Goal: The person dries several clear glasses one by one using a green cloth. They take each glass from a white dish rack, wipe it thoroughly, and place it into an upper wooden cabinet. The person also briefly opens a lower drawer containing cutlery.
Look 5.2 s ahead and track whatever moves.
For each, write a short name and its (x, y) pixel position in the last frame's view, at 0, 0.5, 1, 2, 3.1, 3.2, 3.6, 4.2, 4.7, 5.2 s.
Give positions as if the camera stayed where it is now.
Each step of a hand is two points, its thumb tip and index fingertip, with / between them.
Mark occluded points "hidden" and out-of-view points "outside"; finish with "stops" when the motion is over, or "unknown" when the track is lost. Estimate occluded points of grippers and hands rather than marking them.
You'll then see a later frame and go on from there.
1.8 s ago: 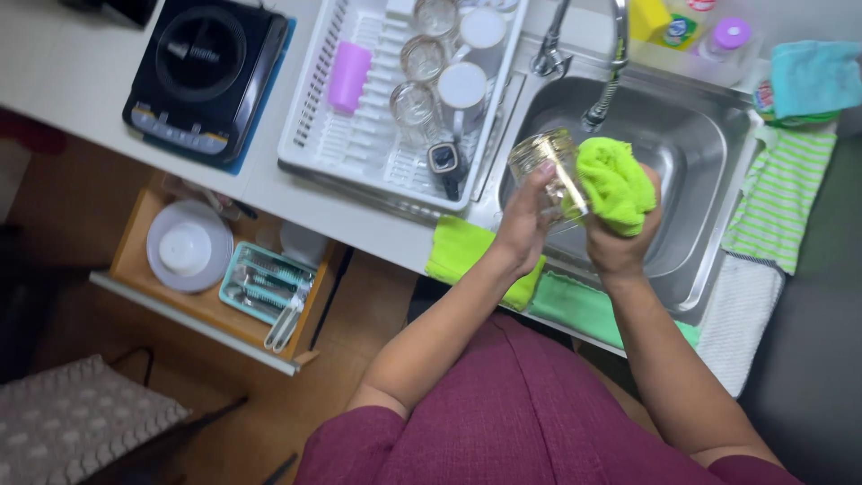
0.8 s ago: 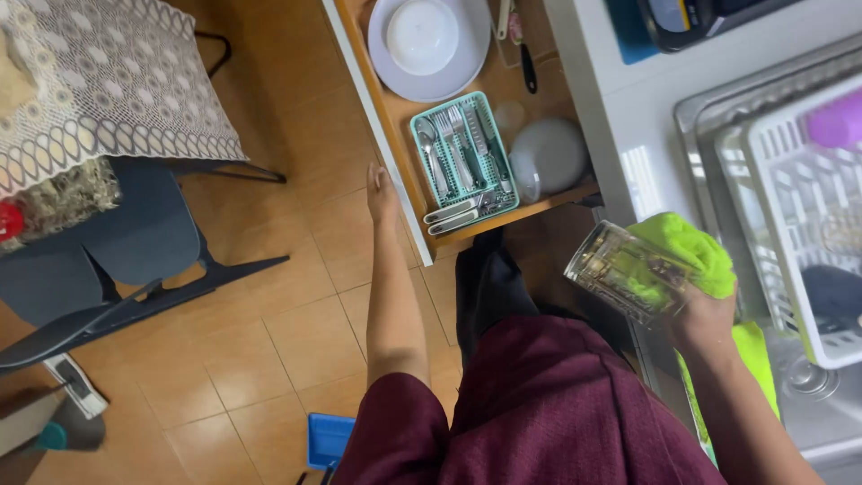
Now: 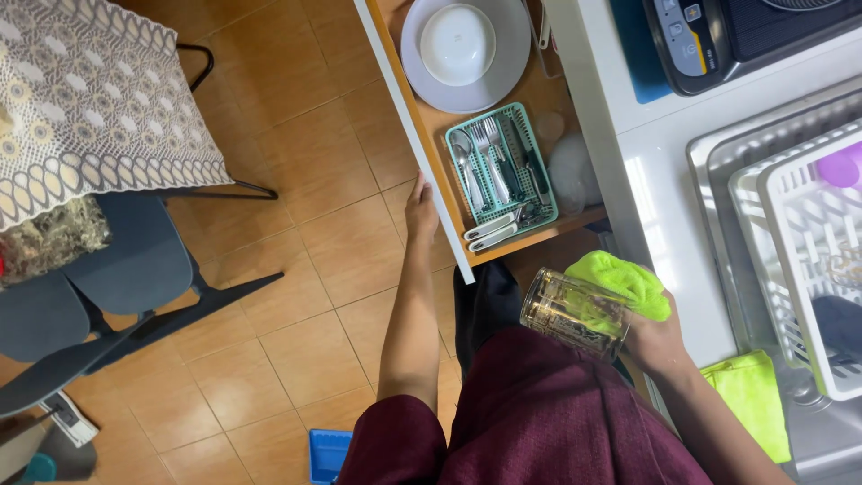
lime green drying cloth: (620, 283) (659, 301) (676, 310) (691, 296) (686, 295) (682, 295) (668, 285) (661, 285) (660, 297) (715, 342)
clear gold-patterned glass: (575, 314) (606, 319) (619, 320) (632, 305) (627, 307) (623, 308) (611, 298) (603, 293) (600, 295) (653, 326)
wooden drawer with white front: (482, 128) (524, 88) (531, 58) (515, 53) (480, 56) (480, 56) (474, 67) (500, 42) (496, 8) hidden
white-handled metal utensil: (500, 228) (500, 228) (500, 228) (500, 228) (598, 163) (605, 163) (640, 162) (640, 162) hidden hidden
left hand: (427, 184)/(422, 170) (504, 140)/(502, 126) (516, 91)/(535, 93) (567, 199)/(554, 163) (548, 180)/(539, 154) (548, 175)/(539, 141) (488, 178)/(472, 168) (521, 158)/(516, 145) (539, 116)/(550, 117) (646, 204)/(640, 202)
right hand: (606, 303)/(605, 277) (645, 315)/(647, 287) (659, 318)/(665, 294) (675, 313)/(680, 286) (676, 312)/(679, 282) (672, 310)/(676, 280) (659, 302)/(661, 270) (647, 302)/(652, 271) (641, 313)/(649, 285) (688, 349)/(707, 325)

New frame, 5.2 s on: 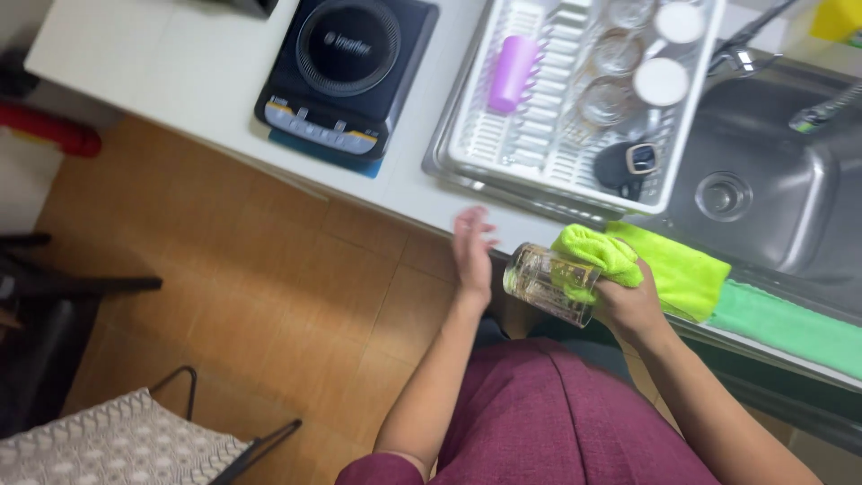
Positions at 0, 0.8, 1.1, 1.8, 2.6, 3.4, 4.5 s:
lime green drying cloth: (597, 255) outside outside outside outside (839, 207) outside
clear gold-patterned glass: (551, 283) outside outside outside (822, 218) (857, 251) (850, 221)
left hand: (473, 216)/(479, 211) outside/(857, 222) outside outside/(861, 190) (847, 200)/(794, 202) outside/(859, 213) (847, 194)/(821, 199)
right hand: (585, 276)/(582, 249) outside outside outside outside (833, 200)/(826, 196) outside

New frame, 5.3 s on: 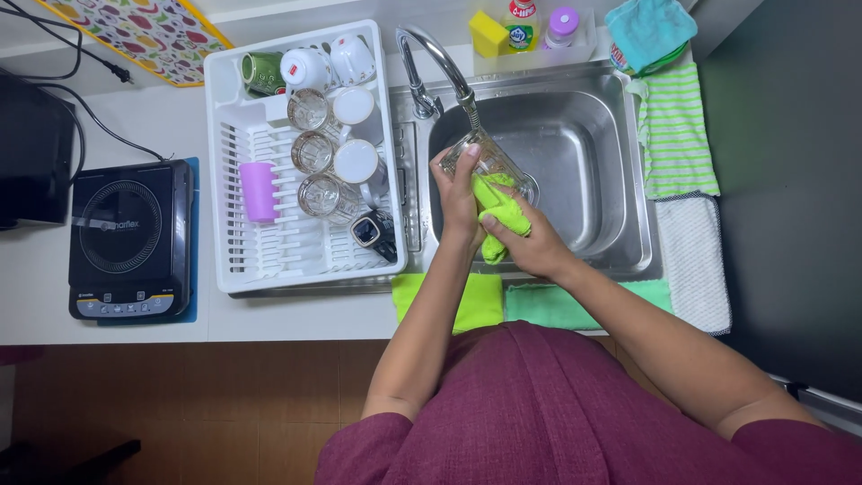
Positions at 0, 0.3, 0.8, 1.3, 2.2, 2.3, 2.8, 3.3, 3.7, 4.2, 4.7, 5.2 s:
lime green drying cloth: (500, 212) (528, 255) (537, 186) (556, 160) (569, 165) (554, 177) (559, 171) (618, 166) (660, 165) (699, 150) (673, 113) (814, 25)
clear gold-patterned glass: (478, 167) (453, 159) (479, 160) (501, 179) (512, 183) (499, 193) (491, 167) (541, 176) hidden hidden hidden hidden
left hand: (467, 152)/(456, 149) (427, 146)/(436, 135) (484, 165)/(446, 147) (512, 183)/(480, 158) (510, 197)/(493, 167) (476, 177)/(490, 164) (481, 180)/(456, 149) (569, 227)/(543, 117) unknown
right hand: (491, 217)/(490, 190) (547, 206)/(503, 215) (521, 181)/(518, 164) (542, 139)/(541, 136) (544, 154)/(548, 146) (530, 172)/(547, 158) (546, 157)/(547, 145) (625, 146)/(623, 131) (687, 146)/(689, 123) (728, 130)/(718, 106) (697, 88)/(685, 66) (835, 12)/outside

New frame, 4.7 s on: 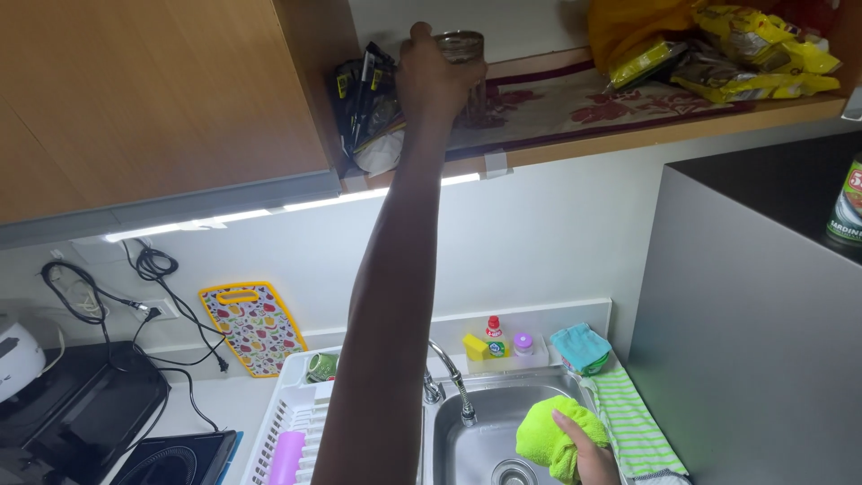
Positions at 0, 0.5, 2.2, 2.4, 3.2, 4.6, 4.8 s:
lime green drying cloth: (559, 434) (561, 367) hidden (530, 381) (551, 40) (534, 37) (537, 45)
clear gold-patterned glass: (461, 74) (446, 62) (431, 62) stops
left hand: (484, 68)/(429, 29) (463, 91)/(468, 45) (496, 101)/(472, 99) (513, 97)/(472, 96) (509, 99)/(470, 93) (505, 96)/(484, 91) (508, 97)/(489, 96)
right hand: (560, 414)/(555, 405) (557, 360)/(558, 342) unknown

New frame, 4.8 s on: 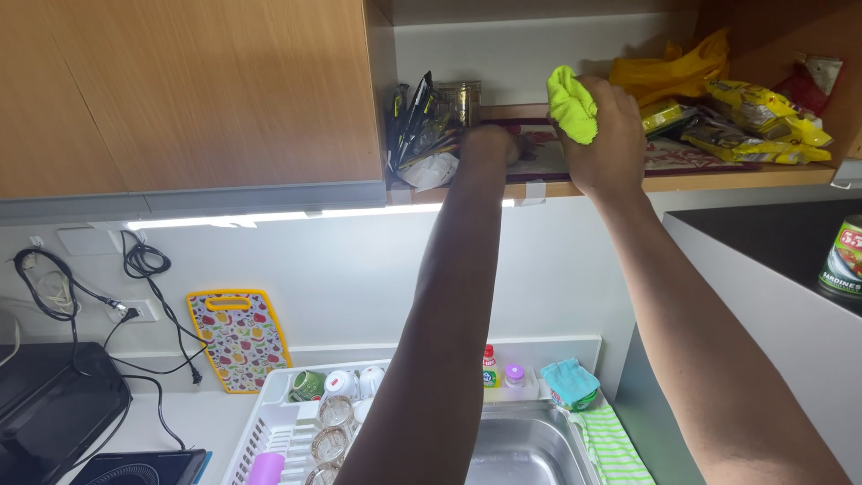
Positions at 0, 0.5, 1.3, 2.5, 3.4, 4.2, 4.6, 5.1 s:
lime green drying cloth: (572, 104) (591, 106) outside outside outside outside outside outside
clear gold-patterned glass: hidden hidden (332, 477) outside outside outside outside outside
left hand: (525, 146)/(505, 142) (537, 128)/(529, 116) outside outside outside outside outside outside
right hand: (553, 117)/(578, 82) (574, 119)/(594, 91) outside outside outside outside outside outside

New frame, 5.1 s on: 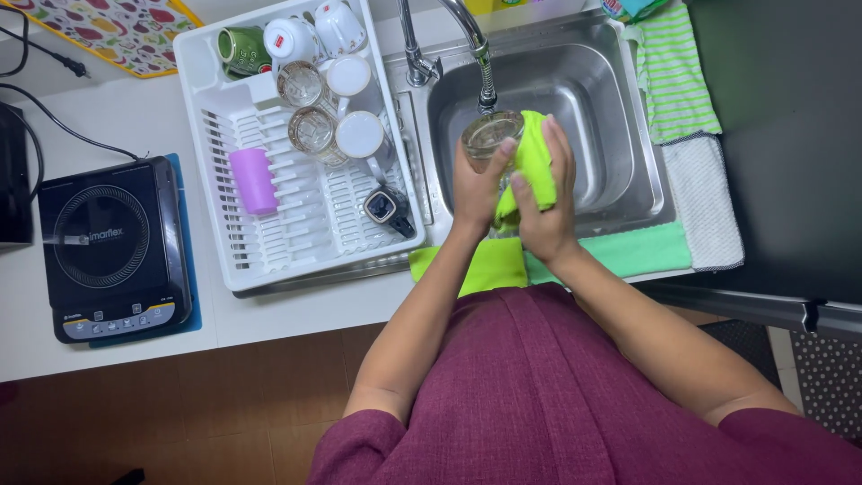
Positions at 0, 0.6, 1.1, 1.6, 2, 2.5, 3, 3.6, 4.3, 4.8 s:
lime green drying cloth: (529, 164) (509, 184) (542, 233) (509, 181) (501, 154) (502, 127) (539, 146) (516, 113) (509, 117) (523, 114)
clear gold-patterned glass: (492, 145) (470, 170) (461, 178) (450, 151) (467, 170) (488, 171) (493, 160) (499, 172) (483, 161) (502, 176)
left hand: (512, 148)/(493, 130) (469, 137)/(497, 147) (428, 143)/(466, 142) (429, 128)/(450, 117) (449, 132)/(472, 128) (457, 132)/(482, 128) (458, 138)/(490, 141) (476, 151)/(491, 141) (459, 143)/(474, 137) (475, 148)/(490, 140)
right hand: (516, 178)/(541, 132) (494, 197)/(494, 148) (542, 213)/(532, 181) (519, 195)/(515, 167) (496, 192)/(494, 144) (492, 149)/(487, 116) (524, 158)/(533, 121) (495, 123)/(492, 100) (498, 114)/(501, 89) (508, 117)/(504, 91)

